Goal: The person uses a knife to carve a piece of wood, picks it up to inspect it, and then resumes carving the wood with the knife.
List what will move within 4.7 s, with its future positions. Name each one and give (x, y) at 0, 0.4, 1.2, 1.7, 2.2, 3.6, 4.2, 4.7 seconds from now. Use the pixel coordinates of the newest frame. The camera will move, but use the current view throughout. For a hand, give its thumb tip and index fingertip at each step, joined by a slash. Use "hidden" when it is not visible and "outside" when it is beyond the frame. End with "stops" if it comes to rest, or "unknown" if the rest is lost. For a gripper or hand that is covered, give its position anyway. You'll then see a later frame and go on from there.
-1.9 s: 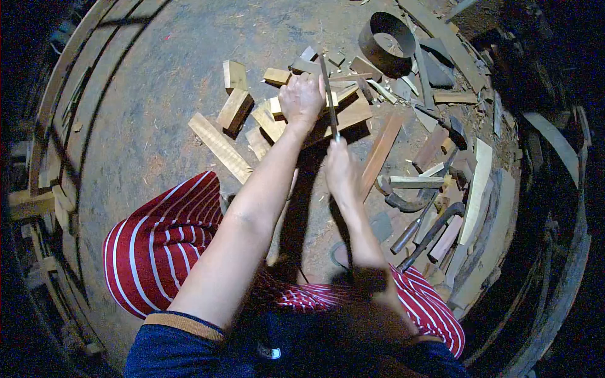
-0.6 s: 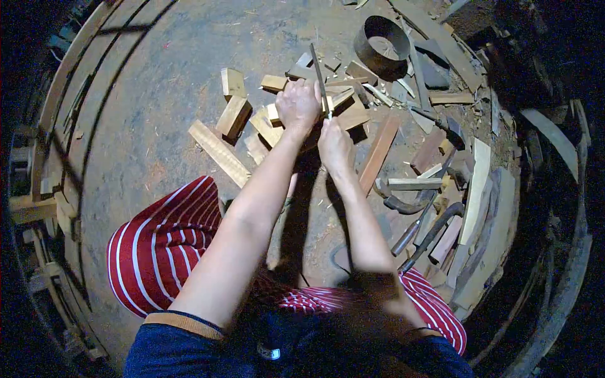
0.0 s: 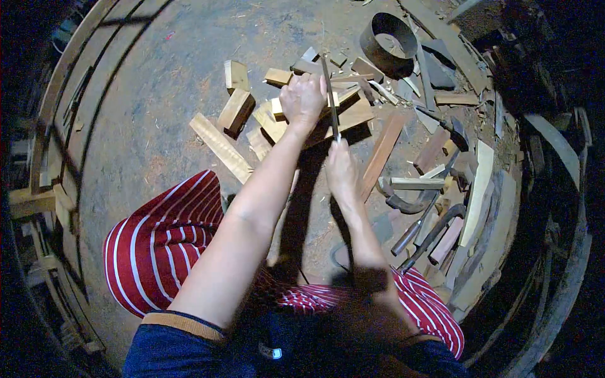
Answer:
long metal blade with white-wrapped handle: (332, 108) (333, 107) (328, 87) (327, 80) (326, 81) (329, 83) (331, 94) (331, 96)
right hand: (334, 143)/(337, 149) (337, 141)/(340, 147) (331, 120)/(335, 128) (331, 109)/(334, 117) (330, 109)/(334, 116) (329, 117)/(335, 122) (330, 126)/(335, 131) (330, 132)/(335, 137)

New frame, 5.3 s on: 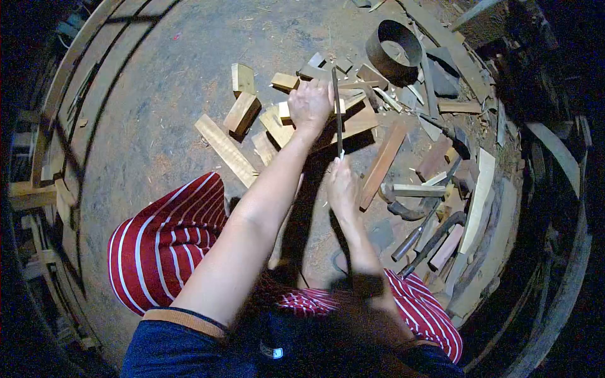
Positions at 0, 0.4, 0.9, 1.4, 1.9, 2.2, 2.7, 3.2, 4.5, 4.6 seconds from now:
long metal blade with white-wrapped handle: (339, 123) (338, 117) (339, 123) (338, 118) (340, 98) (338, 114) (338, 117) (338, 119) (337, 97) (338, 116)
right hand: (336, 159)/(338, 162) (336, 152)/(341, 157) (335, 157)/(339, 159) (338, 155)/(341, 162) (338, 127)/(343, 134) (335, 148)/(340, 151) (337, 155)/(339, 159) (336, 158)/(339, 160) (338, 129)/(342, 135) (336, 152)/(341, 155)

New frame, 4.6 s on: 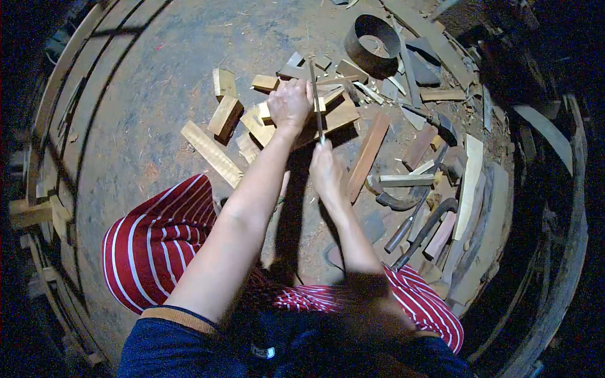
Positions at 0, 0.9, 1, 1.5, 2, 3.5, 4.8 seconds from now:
long metal blade with white-wrapped handle: (318, 112) (313, 89) (313, 88) (366, 110) (355, 148) (354, 158) (354, 158)
pale tapered piece of wood: (291, 108) (292, 107) (291, 107) (293, 108) (307, 108) (404, 143) (409, 122)
left hand: (309, 82)/(301, 87) (309, 84)/(302, 90) (310, 85)/(302, 90) (315, 82)/(305, 85) (319, 120)/(321, 95) (403, 178)/(405, 128) (383, 153)/(375, 121)
right hand: (317, 147)/(322, 150) (317, 115)/(319, 120) (316, 114)/(317, 120) (363, 141)/(362, 144) (370, 146)/(375, 137) (450, 132)/(422, 123) (416, 149)/(398, 132)

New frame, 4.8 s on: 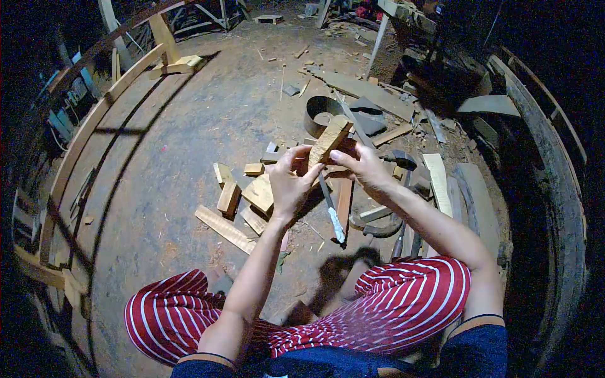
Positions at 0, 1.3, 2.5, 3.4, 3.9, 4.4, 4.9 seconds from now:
long metal blade with white-wrapped handle: (329, 202) (329, 202) (329, 202) (328, 197) (337, 206) (300, 175) (295, 176)
pale tapered piece of wood: (328, 142) (324, 154) (335, 158) (275, 176) stops
left hand: (322, 165)/(311, 149) (315, 157)/(327, 157) (332, 168)/(326, 155) (280, 185)/(281, 174) (283, 183)/(281, 171) (280, 168)/(275, 170) (278, 163)/(273, 170)
right hand: (334, 151)/(328, 152) (333, 146)/(332, 157) (338, 152)/(335, 152) (344, 234)/(344, 229) (333, 215)/(337, 208) (309, 193)/(312, 194) (303, 195)/(309, 197)

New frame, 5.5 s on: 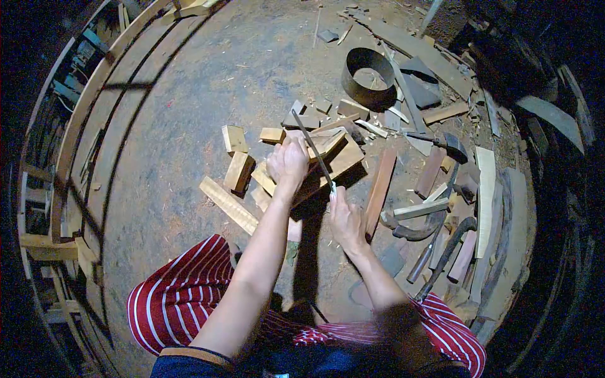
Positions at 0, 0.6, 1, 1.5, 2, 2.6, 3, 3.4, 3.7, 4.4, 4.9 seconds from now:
long metal blade with white-wrapped handle: (320, 162) (323, 161) (322, 160) (323, 162) (325, 167) (321, 157) (322, 160) (323, 160) (317, 140) (322, 161) (324, 164)
right hand: (333, 196)/(337, 197) (335, 196)/(339, 195) (333, 196)/(338, 197) (332, 197)/(338, 196) (335, 201)/(339, 200) (331, 192)/(337, 194) (330, 196)/(336, 196) (331, 196)/(337, 195) (323, 173)/(329, 173) (332, 198)/(338, 199) (331, 200)/(337, 201)

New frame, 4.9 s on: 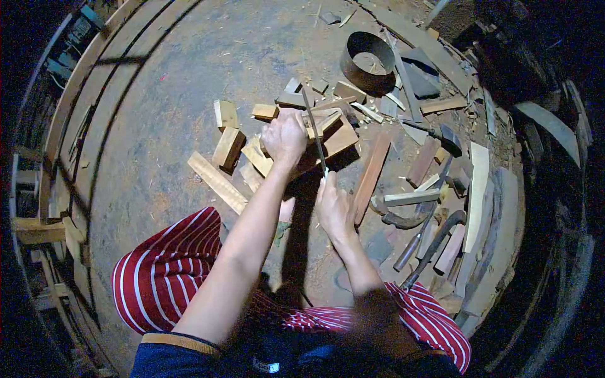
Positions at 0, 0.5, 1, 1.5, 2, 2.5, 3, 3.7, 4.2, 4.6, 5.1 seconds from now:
long metal blade with white-wrapped handle: (318, 143) (318, 142) (317, 140) (315, 130) (313, 121) (310, 113) (311, 115) (317, 138) (296, 113) (302, 132) (302, 130)
pale tapered piece of wood: (288, 135) (287, 136) (289, 136) (288, 136) (288, 136) (288, 136) (290, 135) (290, 136) (276, 131) stops
left hand: (297, 111)/(290, 125) (298, 110)/(287, 123) (297, 110)/(289, 123) (303, 109)/(294, 120) (300, 111)/(293, 122) (301, 110)/(291, 120) (301, 110)/(292, 122) (301, 109)/(290, 122) (281, 107)/(275, 120) (285, 109)/(279, 122) (286, 107)/(281, 122)
right hand: (323, 180)/(328, 181) (321, 177)/(326, 176) (318, 177)/(324, 176) (318, 167)/(325, 167) (317, 156)/(322, 157) (315, 147)/(321, 143) (316, 151)/(324, 151) (320, 177)/(326, 176) (301, 144)/(308, 143) (307, 168)/(314, 167) (309, 164)/(315, 164)

